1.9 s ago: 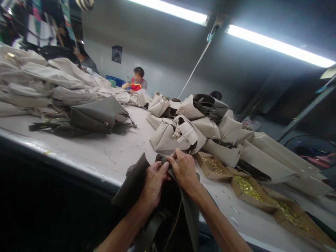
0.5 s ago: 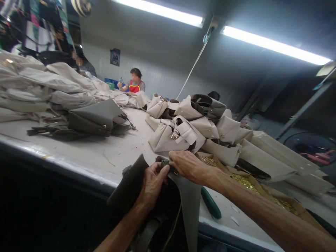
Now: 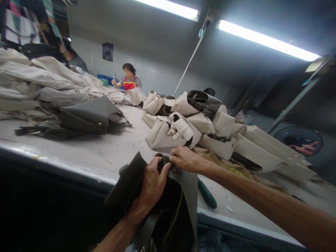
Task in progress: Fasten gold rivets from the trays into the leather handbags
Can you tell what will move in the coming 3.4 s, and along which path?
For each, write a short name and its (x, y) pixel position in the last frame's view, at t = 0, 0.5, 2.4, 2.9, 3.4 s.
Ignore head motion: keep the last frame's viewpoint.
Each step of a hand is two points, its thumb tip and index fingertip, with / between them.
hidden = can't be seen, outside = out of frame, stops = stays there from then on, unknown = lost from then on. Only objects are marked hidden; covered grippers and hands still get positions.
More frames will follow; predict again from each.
olive leather handbag: (159, 204) (159, 200) (213, 153) (202, 72) (174, 78)
right hand: (172, 159)/(174, 165) (171, 158)/(177, 163) (249, 120)/(255, 129) (231, 43)/(223, 53) (134, 108)/(137, 114)

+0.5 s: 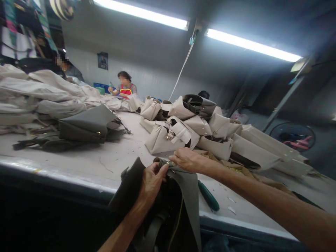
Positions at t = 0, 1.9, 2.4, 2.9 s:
olive leather handbag: (162, 206) (210, 155) (194, 79) (168, 86)
right hand: (170, 163)/(176, 168) (241, 122)/(246, 130) (218, 52)/(212, 61) (132, 116)/(134, 121)

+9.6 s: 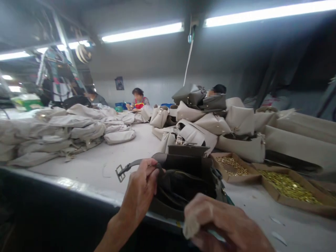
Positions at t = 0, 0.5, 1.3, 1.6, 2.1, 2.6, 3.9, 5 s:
olive leather handbag: (185, 185) (185, 186) (192, 194) (202, 197) (198, 197) (194, 197) (194, 197) (190, 196)
left hand: (158, 168)/(158, 166) (154, 172)/(156, 170) (158, 172)/(157, 173) (160, 173)/(159, 174) (155, 180)/(160, 173) (142, 190)/(145, 175) (151, 173)/(155, 174) (150, 176)/(156, 177)

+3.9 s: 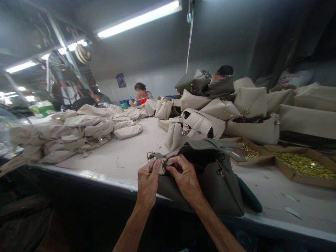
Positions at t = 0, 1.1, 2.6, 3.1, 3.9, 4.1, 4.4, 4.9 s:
olive leather handbag: (204, 178) (199, 178) (196, 179) (199, 174) (191, 189) (193, 206) (191, 222) (204, 228)
green-handled pliers: (249, 195) (249, 195) (249, 195) (249, 195) (241, 185) (240, 182) (316, 193) (264, 218)
left hand: (160, 160)/(164, 161) (160, 162)/(166, 164) (161, 163)/(166, 163) (161, 162)/(164, 161) (159, 148)/(154, 157) (174, 155)/(163, 160) (199, 170)/(184, 173) (214, 174)/(199, 177)
right hand: (169, 167)/(168, 168) (167, 169)/(167, 169) (167, 167)/(174, 168) (167, 162)/(172, 162) (241, 189)/(238, 181) (246, 188)/(236, 174) (287, 196)/(276, 171) (268, 233)/(240, 199)

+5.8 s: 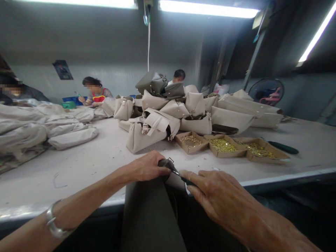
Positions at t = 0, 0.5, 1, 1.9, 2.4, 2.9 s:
olive leather handbag: (163, 216) (164, 215) (166, 212) (123, 184) (125, 179) (111, 205)
green-handled pliers: (186, 180) (187, 180) (189, 173) (187, 165) stops
left hand: (169, 171)/(160, 172) (163, 176)/(158, 174) (161, 170)/(157, 171) (128, 143)/(131, 140) (122, 147)/(126, 152) (108, 157)/(114, 167)
right hand: (192, 187)/(182, 177) (185, 180)/(173, 170) (179, 167)/(169, 165) (177, 149)/(176, 156) (130, 146)/(128, 141) (116, 178)/(112, 155)

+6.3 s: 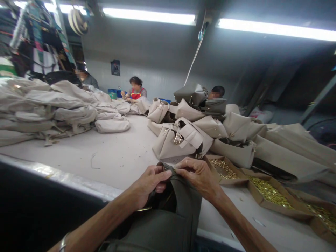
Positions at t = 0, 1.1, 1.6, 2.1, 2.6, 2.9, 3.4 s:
olive leather handbag: (165, 213) (174, 206) (174, 211) (173, 215) (172, 216) (170, 220) (172, 225)
right hand: (177, 170)/(175, 172) (174, 170)/(176, 170) (170, 165)/(175, 169) (170, 161)/(175, 167) (173, 168)/(174, 169) (169, 166)/(174, 170) (175, 170)/(174, 171)

